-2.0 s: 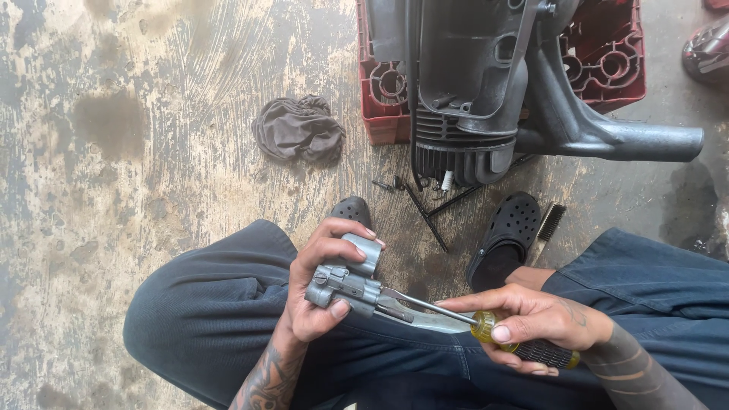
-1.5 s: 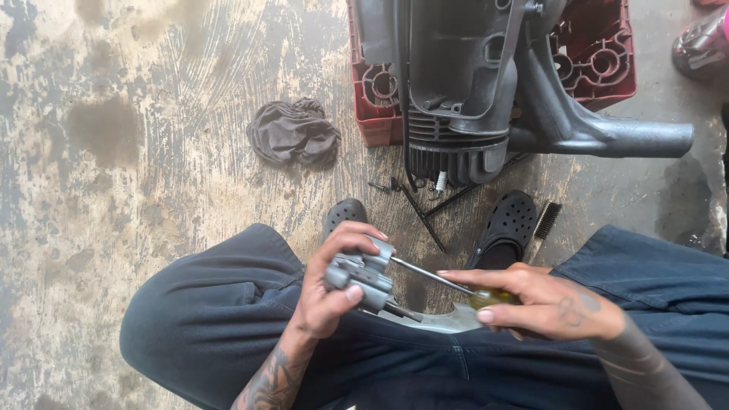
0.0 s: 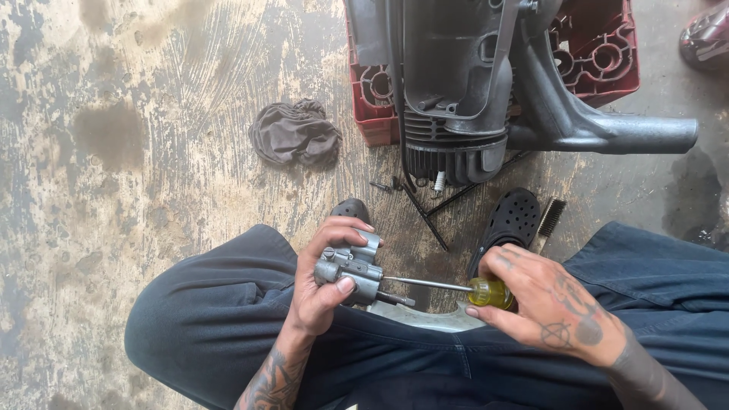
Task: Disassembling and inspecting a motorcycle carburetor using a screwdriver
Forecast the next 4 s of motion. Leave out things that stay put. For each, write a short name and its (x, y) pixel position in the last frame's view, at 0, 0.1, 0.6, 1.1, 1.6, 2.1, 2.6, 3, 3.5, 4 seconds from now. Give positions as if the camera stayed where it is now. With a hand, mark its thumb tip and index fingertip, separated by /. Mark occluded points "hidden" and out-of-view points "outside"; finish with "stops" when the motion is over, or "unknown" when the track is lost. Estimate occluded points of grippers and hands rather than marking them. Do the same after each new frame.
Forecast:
grey metal carburetor: (352, 270) (355, 273) (384, 273) (402, 268) (421, 257) (426, 248) (426, 247) (437, 251) (440, 249) (443, 253)
yellow-handled screwdriver: (476, 290) (477, 288) (480, 273) (469, 271) (485, 266) (499, 257) (506, 268) (504, 268) (502, 263) (507, 266)
left hand: (348, 292)/(366, 246) (352, 294)/(369, 247) (369, 256)/(394, 237) (393, 250)/(415, 235) (410, 230)/(435, 224) (416, 220)/(436, 218) (419, 221)/(441, 219) (428, 224)/(448, 221) (430, 222)/(451, 217) (437, 228)/(460, 223)
right hand: (474, 309)/(492, 287) (476, 302)/(490, 275) (444, 292)/(448, 277) (437, 286)/(442, 274) (463, 281)/(463, 260) (475, 267)/(479, 254) (483, 277)/(490, 261) (484, 283)/(486, 259) (478, 273)/(483, 257) (483, 277)/(487, 263)

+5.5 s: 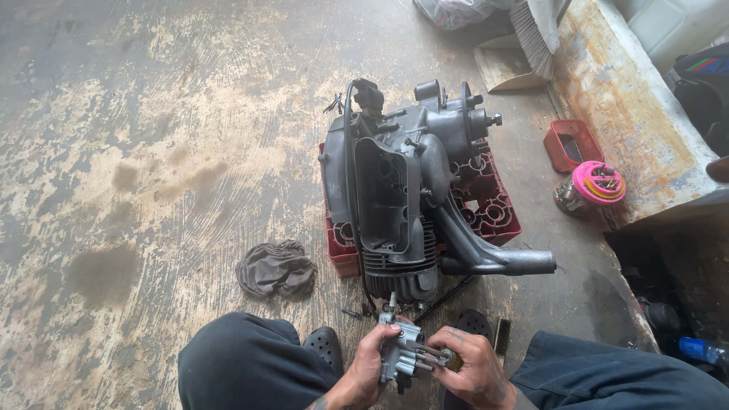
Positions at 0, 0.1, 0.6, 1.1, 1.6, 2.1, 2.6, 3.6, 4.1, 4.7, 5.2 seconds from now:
grey metal carburetor: (399, 351) (400, 350) (399, 350) (400, 354) (398, 355) (399, 354) (397, 355) (395, 354) (389, 345) (380, 355) (379, 357)
yellow-handled screwdriver: (447, 358) (448, 358) (446, 360) (445, 367) (443, 365) (444, 365) (444, 366) (445, 366) (486, 333) (503, 318) (506, 326)
thin brass carburetor jet: hidden hidden hidden hidden hidden hidden hidden hidden (447, 332) (467, 322) (469, 335)
left hand: (393, 326)/(413, 325) (393, 326)/(413, 325) (392, 328)/(414, 325) (394, 332)/(416, 327) (392, 333)/(414, 328) (392, 332)/(414, 329) (390, 332)/(413, 327) (389, 331)/(410, 327) (377, 324)/(398, 317) (369, 335)/(392, 322) (371, 336)/(392, 324)
right hand: (428, 366)/(429, 354) (432, 368)/(429, 353) (431, 369)/(429, 353) (433, 378)/(429, 356) (425, 372)/(429, 357) (430, 377)/(429, 357) (427, 376)/(428, 356) (433, 375)/(429, 357) (467, 342)/(463, 330) (487, 326)/(485, 316) (485, 339)/(484, 326)

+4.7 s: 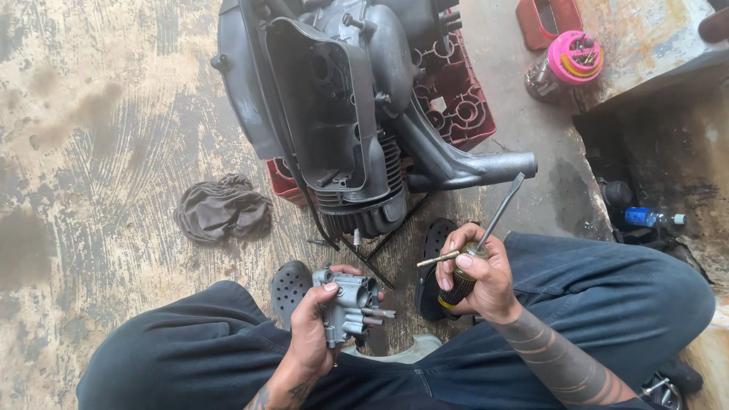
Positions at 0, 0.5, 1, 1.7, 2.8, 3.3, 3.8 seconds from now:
grey metal carburetor: (347, 307) (347, 309) (344, 309) (334, 323) (256, 310) (234, 318) (238, 323)
yellow-handled screwdriver: (476, 249) (480, 259) (487, 266) (475, 266) (399, 252) hidden hidden
thin brass carburetor jet: (437, 260) (440, 274) (443, 284) (437, 285) hidden hidden hidden
left hand: (331, 289)/(357, 269) (335, 290)/(357, 271) (331, 291)/(353, 271) (298, 303)/(351, 279) (211, 302)/(261, 265) (191, 316)/(237, 277) (199, 319)/(243, 281)
right hand: (459, 261)/(456, 251) (458, 276)/(456, 263) (465, 283)/(462, 270) (458, 284)/(453, 270) (400, 267)/(401, 254) (402, 248)/(411, 239) (387, 240)/(394, 240)

